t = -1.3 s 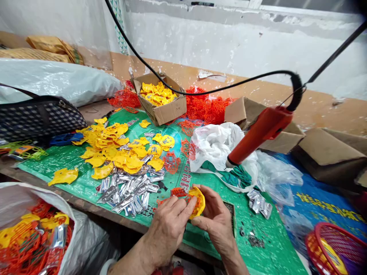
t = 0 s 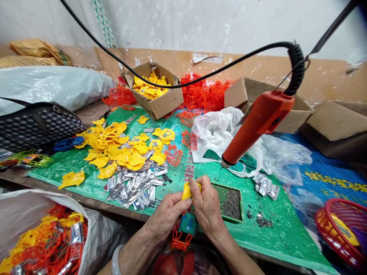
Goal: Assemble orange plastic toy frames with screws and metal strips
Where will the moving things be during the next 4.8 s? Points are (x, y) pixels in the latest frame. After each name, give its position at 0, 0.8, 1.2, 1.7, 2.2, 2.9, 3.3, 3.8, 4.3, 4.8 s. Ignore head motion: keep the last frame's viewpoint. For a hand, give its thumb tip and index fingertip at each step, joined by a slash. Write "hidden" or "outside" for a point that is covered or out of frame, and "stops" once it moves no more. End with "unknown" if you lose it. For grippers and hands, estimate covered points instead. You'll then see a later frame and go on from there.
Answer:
orange toy car frame with yellow hood and teal roof: (186, 219) (186, 231) (184, 229) (188, 237) (188, 240) (188, 236) (190, 235) (192, 237) (193, 236) (194, 234)
red-orange electric screwdriver: (256, 126) (256, 126) (256, 126) (258, 121) (245, 150) (240, 152) (240, 154) (258, 154) (286, 171) (283, 167)
left hand: (196, 203)/(198, 208) (198, 207)/(197, 210) (196, 203)/(195, 209) (197, 212)/(197, 215) (195, 212)/(198, 214) (196, 210)/(197, 215) (199, 208)/(198, 212) (201, 210)/(201, 213) (202, 208)/(201, 210) (203, 207)/(202, 213)
right hand: (191, 179)/(194, 189) (189, 213)/(190, 197) (286, 161)/(324, 145) (228, 151)/(229, 132) (213, 164)/(217, 163) (213, 165)/(217, 164) (213, 166)/(217, 165) (219, 167)/(224, 165) (223, 188)/(238, 154) (216, 186)/(222, 185)

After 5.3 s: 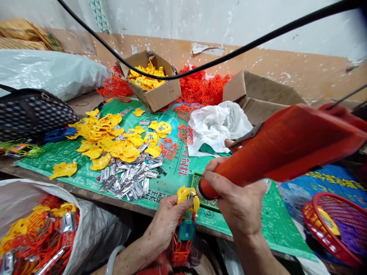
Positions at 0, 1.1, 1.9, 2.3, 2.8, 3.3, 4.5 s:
orange toy car frame with yellow hood and teal roof: (185, 227) (172, 223) (179, 220) (181, 219) (181, 219) (183, 219) (186, 222)
red-orange electric screwdriver: (272, 150) (267, 142) (265, 143) (267, 144) (270, 146) (283, 144) (276, 155)
left hand: (196, 200)/(195, 208) (178, 193)/(181, 192) (181, 193)/(186, 192) (183, 190)/(187, 189) (183, 190)/(188, 190) (185, 191)/(188, 190) (192, 195)/(190, 198)
right hand: (206, 172)/(212, 175) (206, 162)/(213, 165) (204, 163)/(211, 168) (204, 164)/(213, 165) (204, 165)/(212, 166) (211, 163)/(220, 164) (203, 174)/(208, 172)

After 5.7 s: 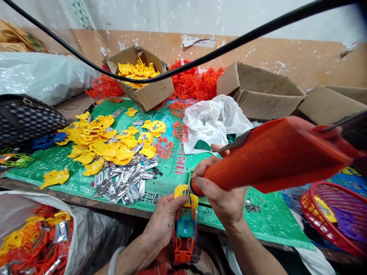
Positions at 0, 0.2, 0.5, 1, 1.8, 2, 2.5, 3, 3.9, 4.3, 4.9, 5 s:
orange toy car frame with yellow hood and teal roof: (185, 225) (186, 226) (186, 226) (179, 220) (178, 218) (179, 218) (181, 218) (181, 217) (182, 216) (180, 216) (177, 215) (178, 214)
red-orange electric screwdriver: (267, 158) (267, 161) (284, 162) (240, 145) (231, 145) (230, 145) (269, 146) (268, 158) (259, 168) (274, 160) (232, 145) (231, 145)
left hand: (192, 195)/(192, 199) (194, 197)/(192, 202) (193, 198)/(191, 202) (185, 198)/(187, 200) (185, 195)/(186, 197) (185, 197)/(186, 197) (185, 196)/(186, 196) (184, 194)/(185, 191) (186, 195)/(185, 194) (183, 196)/(184, 195) (182, 196)/(181, 200) (182, 195)/(181, 200)
right hand: (195, 177)/(203, 176) (195, 181)/(202, 179) (203, 181)/(210, 179) (204, 159)/(208, 158) (199, 159)/(204, 159) (198, 158)/(203, 160) (216, 163)/(223, 158) (203, 179)/(219, 145) (193, 185)/(199, 179) (204, 179)/(210, 171) (198, 161)/(202, 161) (198, 160)/(202, 160)

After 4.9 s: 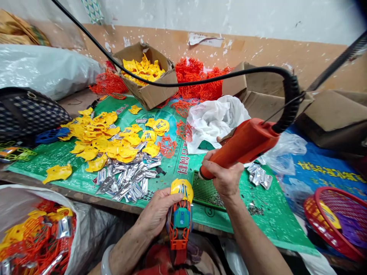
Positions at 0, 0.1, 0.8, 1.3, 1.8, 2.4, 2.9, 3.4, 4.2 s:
orange toy car frame with yellow hood and teal roof: (181, 215) (181, 214) (182, 212) (182, 215) (184, 219) (185, 219) (186, 221) (183, 218) (175, 218)
red-orange electric screwdriver: (240, 147) (239, 146) (235, 147) (256, 145) (277, 163) (270, 163) (258, 170) (290, 161) (258, 152)
left hand: (186, 196)/(185, 200) (186, 195)/(185, 200) (189, 193)/(189, 194) (189, 198)/(190, 195) (190, 203)/(194, 194) (189, 203)/(192, 195) (190, 203)/(192, 200) (189, 201)/(188, 197) (176, 189)/(178, 188)
right hand: (204, 161)/(208, 161) (204, 160)/(208, 161) (202, 161)/(206, 163) (212, 159)/(217, 157) (209, 182)/(224, 151) (202, 184)/(216, 154) (190, 190)/(197, 185) (212, 174)/(222, 169) (219, 167)/(226, 165)

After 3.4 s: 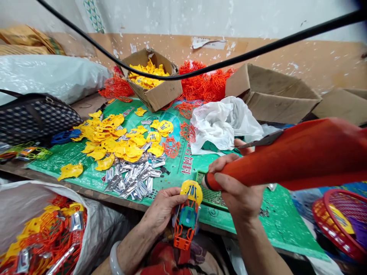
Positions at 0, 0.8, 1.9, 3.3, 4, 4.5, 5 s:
orange toy car frame with yellow hood and teal roof: (187, 215) (179, 216) (157, 267) hidden hidden hidden hidden
red-orange electric screwdriver: hidden hidden hidden hidden (267, 155) (287, 93) (257, 109)
bare orange plastic toy frame: (171, 147) (171, 147) (171, 147) (171, 147) (161, 153) (172, 191) (177, 195)
left hand: (192, 199)/(191, 196) (180, 188)/(182, 187) (129, 222)/(153, 224) unknown
right hand: (214, 172)/(223, 167) (222, 166)/(228, 164) (168, 271)/(181, 243) (159, 176)/(167, 172) (224, 146)/(231, 144) (218, 154)/(226, 144) unknown

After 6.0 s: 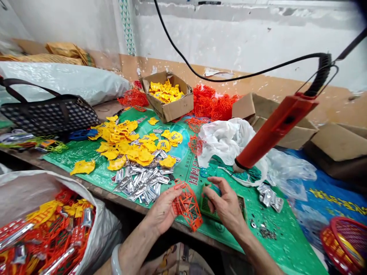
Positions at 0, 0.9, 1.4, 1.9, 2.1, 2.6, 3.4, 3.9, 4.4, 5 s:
bare orange plastic toy frame: (187, 205) (177, 231) (168, 207) (180, 196) (181, 196) (188, 200) (191, 202) stops
small teal plastic roof piece: (211, 191) (195, 205) (187, 194) (189, 195) (198, 196) (193, 200) (196, 204) (196, 205) (194, 206) (192, 207)
left hand: (185, 189)/(188, 187) (189, 199)/(190, 196) (184, 195)/(181, 189) (183, 189)/(183, 184) (180, 187)/(180, 181) (183, 189)/(184, 180) (187, 192)/(186, 183) (190, 192)/(189, 184) (188, 194)/(186, 185) (191, 200)/(184, 185)
right hand: (205, 186)/(205, 182) (191, 210)/(188, 198) (186, 201)/(189, 191) (188, 200)/(192, 184) (197, 201)/(200, 183) (194, 206)/(192, 185) (197, 208)/(197, 190) (198, 210)/(197, 190) (195, 212)/(195, 191) (194, 215)/(195, 192)

